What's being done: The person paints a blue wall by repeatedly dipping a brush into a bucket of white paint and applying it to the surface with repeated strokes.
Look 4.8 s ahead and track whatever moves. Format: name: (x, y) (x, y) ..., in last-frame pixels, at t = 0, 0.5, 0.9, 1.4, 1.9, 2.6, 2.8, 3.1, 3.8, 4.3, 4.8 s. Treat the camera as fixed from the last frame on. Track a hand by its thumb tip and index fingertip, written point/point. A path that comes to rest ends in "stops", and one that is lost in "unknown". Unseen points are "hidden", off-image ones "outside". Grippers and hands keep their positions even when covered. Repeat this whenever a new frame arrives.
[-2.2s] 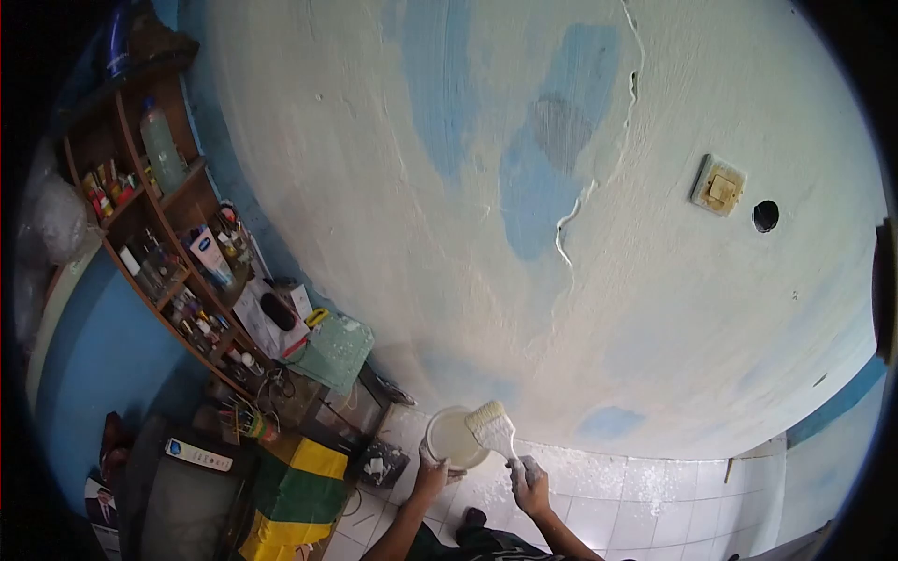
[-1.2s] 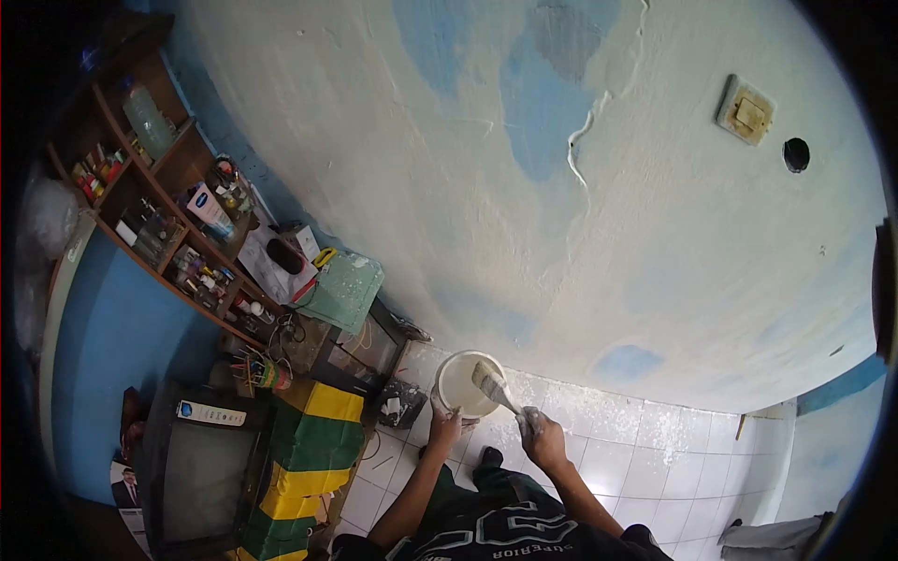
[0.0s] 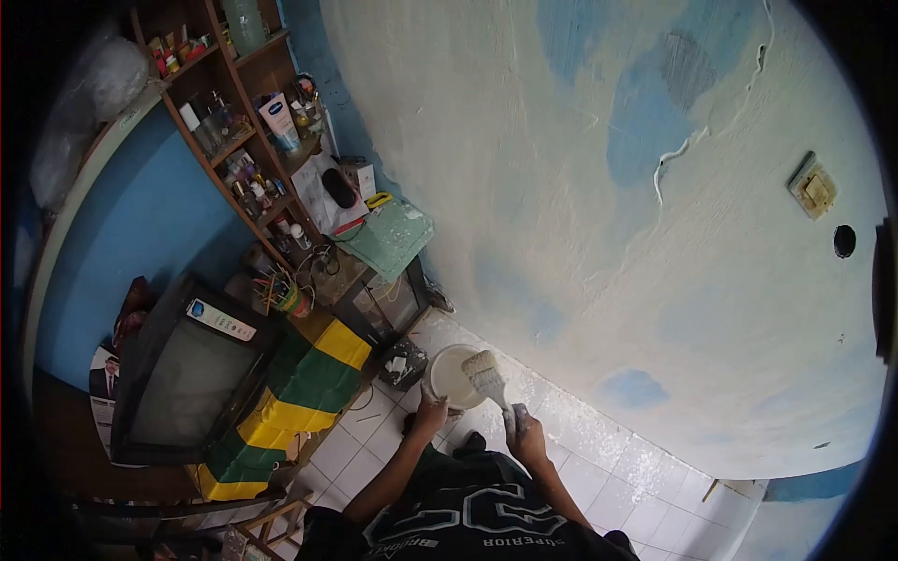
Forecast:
white paint bucket: (457, 377) (457, 378) (460, 363) (473, 348) (473, 340) (451, 382) (453, 380) (448, 379) (452, 395) (464, 387) (454, 394)
wide white paintbrush: (491, 384) (502, 375) (491, 369) (496, 357) (545, 332) (534, 346) (536, 331) (550, 317) (520, 360) (544, 319) (533, 359)
left hand: (449, 401)/(431, 380) (444, 400)/(429, 381) (451, 382)/(438, 362) (466, 363)/(455, 346) (465, 352)/(455, 340) (444, 392)/(433, 382) (445, 392)/(436, 381) (441, 389)/(430, 381) (443, 406)/(435, 392) (455, 399)/(447, 385) (446, 403)/(436, 393)
right hand: (508, 414)/(511, 416) (512, 406)/(514, 407) (498, 392)/(501, 394) (498, 374)/(499, 376) (536, 344)/(531, 345) (533, 352)/(527, 356) (537, 341)/(529, 344) (536, 332)/(530, 333) (517, 367)/(512, 371) (541, 337)/(531, 344) (525, 369)/(520, 372)

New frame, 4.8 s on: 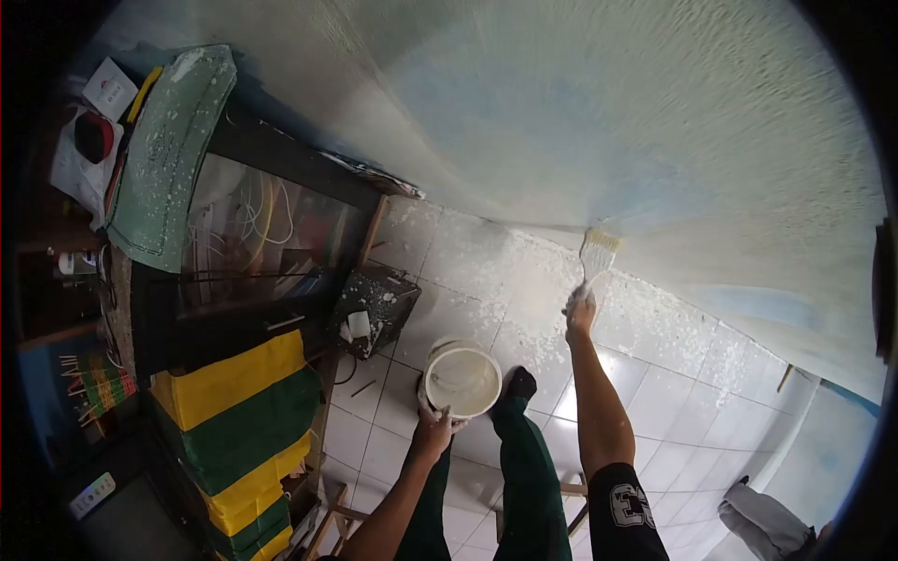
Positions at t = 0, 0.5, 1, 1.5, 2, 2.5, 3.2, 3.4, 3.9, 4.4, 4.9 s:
white paint bucket: (462, 379) (468, 384) (465, 381) (447, 386) (420, 463) (296, 493) (257, 535) (269, 528) outside (289, 551) outside
wide white paintbrush: (595, 261) (625, 258) (744, 217) (584, 262) (877, 264) hidden hidden hidden hidden hidden hidden
left hand: (451, 407)/(428, 386) (457, 414)/(435, 391) (452, 412)/(431, 386) (437, 413)/(416, 393) (400, 484)/(379, 455) (295, 528)/(257, 483) (263, 559)/(219, 514) (272, 553)/(231, 506) outside/(227, 539) outside/(241, 528) outside/(236, 551)
right hand: (585, 285)/(576, 291) (629, 273)/(617, 288) (710, 266)/(676, 270) (582, 276)/(574, 285) (872, 329)/(841, 366) unknown

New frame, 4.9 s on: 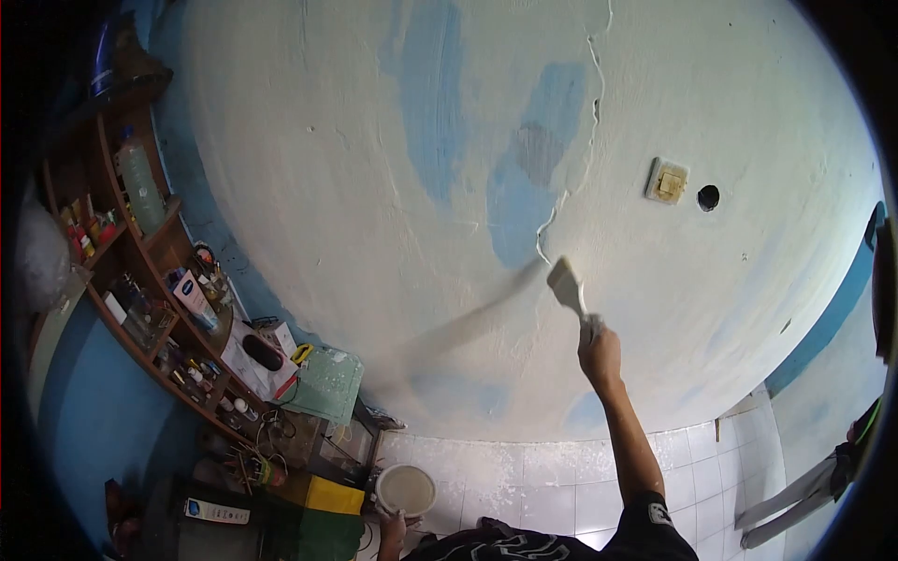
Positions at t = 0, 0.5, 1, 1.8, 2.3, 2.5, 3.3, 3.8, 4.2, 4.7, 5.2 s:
wide white paintbrush: (570, 292) (530, 338) (564, 263) (539, 345) (561, 271) (575, 292) (561, 302) (548, 292) (563, 243) (532, 359) (542, 295)
right hand: (586, 321)/(587, 323) (528, 368)/(524, 372) (570, 286)/(560, 297) (540, 371)/(533, 376) (574, 304)/(579, 307) (598, 309)/(599, 301) (583, 322)/(582, 309) (559, 325)/(562, 310) (566, 276)/(559, 276) (528, 372)/(520, 381) (537, 326)/(530, 332)

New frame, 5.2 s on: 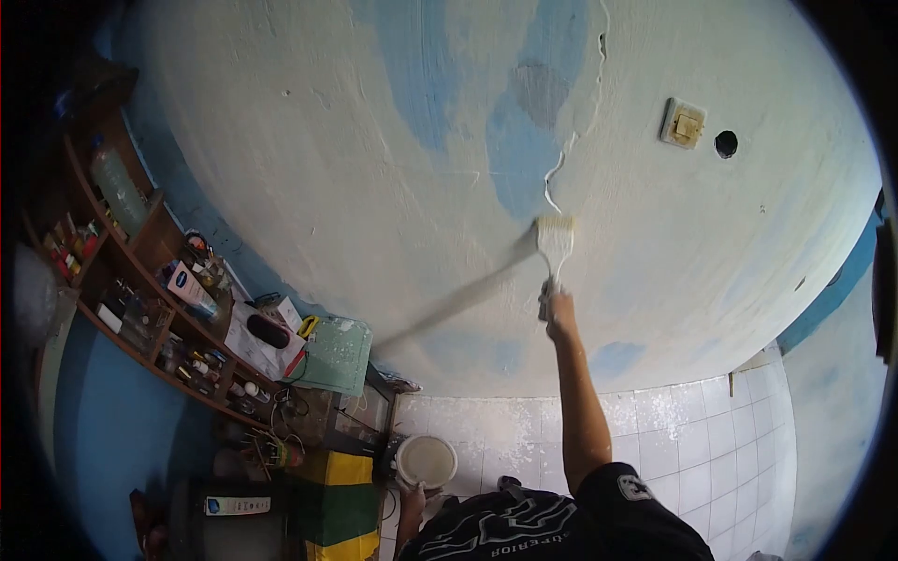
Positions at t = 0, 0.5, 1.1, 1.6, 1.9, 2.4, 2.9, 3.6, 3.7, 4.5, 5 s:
wide white paintbrush: (554, 247) (540, 287) (531, 195) (520, 282) (535, 106) (548, 258) (572, 183) (570, 191) (570, 202) (531, 198) (520, 252)
right hand: (550, 281)/(543, 287) (542, 298)/(534, 310) (532, 241)/(524, 243) (522, 284)/(517, 295) (555, 149)/(543, 164) (551, 291)/(545, 302) (590, 224)/(593, 227) (601, 216)/(610, 218) (600, 227)/(608, 228) (533, 238)/(525, 245) (522, 257)/(522, 262)

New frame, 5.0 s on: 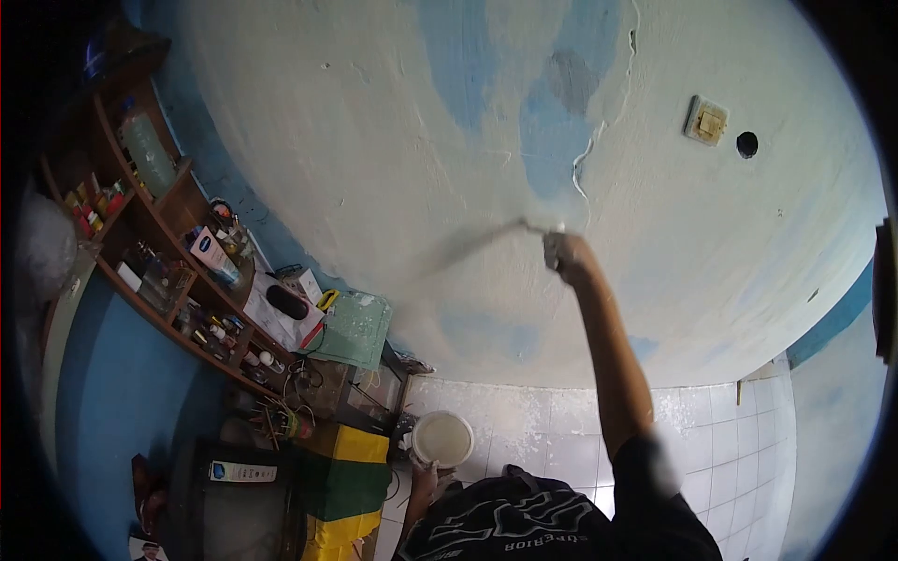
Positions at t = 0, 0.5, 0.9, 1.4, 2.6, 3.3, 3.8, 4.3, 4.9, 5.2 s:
wide white paintbrush: (547, 231) (559, 55) (543, 285) (598, 58) (607, 56) (600, 249) (565, 155) (568, 267) (566, 234) (564, 213)
right hand: (549, 236)/(549, 240) (559, 96)/(546, 104) (545, 301)/(539, 311) (624, 87)/(607, 96) (622, 92)/(605, 105) (614, 278)/(618, 287) (568, 198)/(558, 210) (567, 276)/(561, 286) outside (560, 252)/(554, 261)

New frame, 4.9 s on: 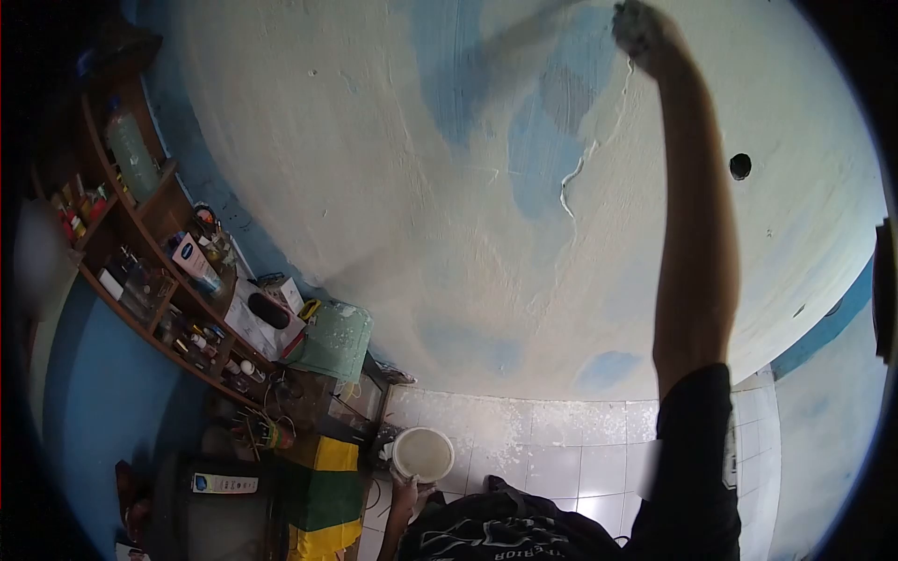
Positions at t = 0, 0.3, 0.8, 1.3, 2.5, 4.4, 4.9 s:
white paint bucket: (422, 456) (424, 458) (430, 459) (440, 452) hidden (447, 465) (453, 464)
wide white paintbrush: (550, 254) (549, 234) (561, 222) hidden hidden (519, 286) hidden
right hand: (640, 9)/(620, 13) (544, 273)/(538, 282) (572, 228)/(567, 237) (581, 35)/(570, 46) unknown

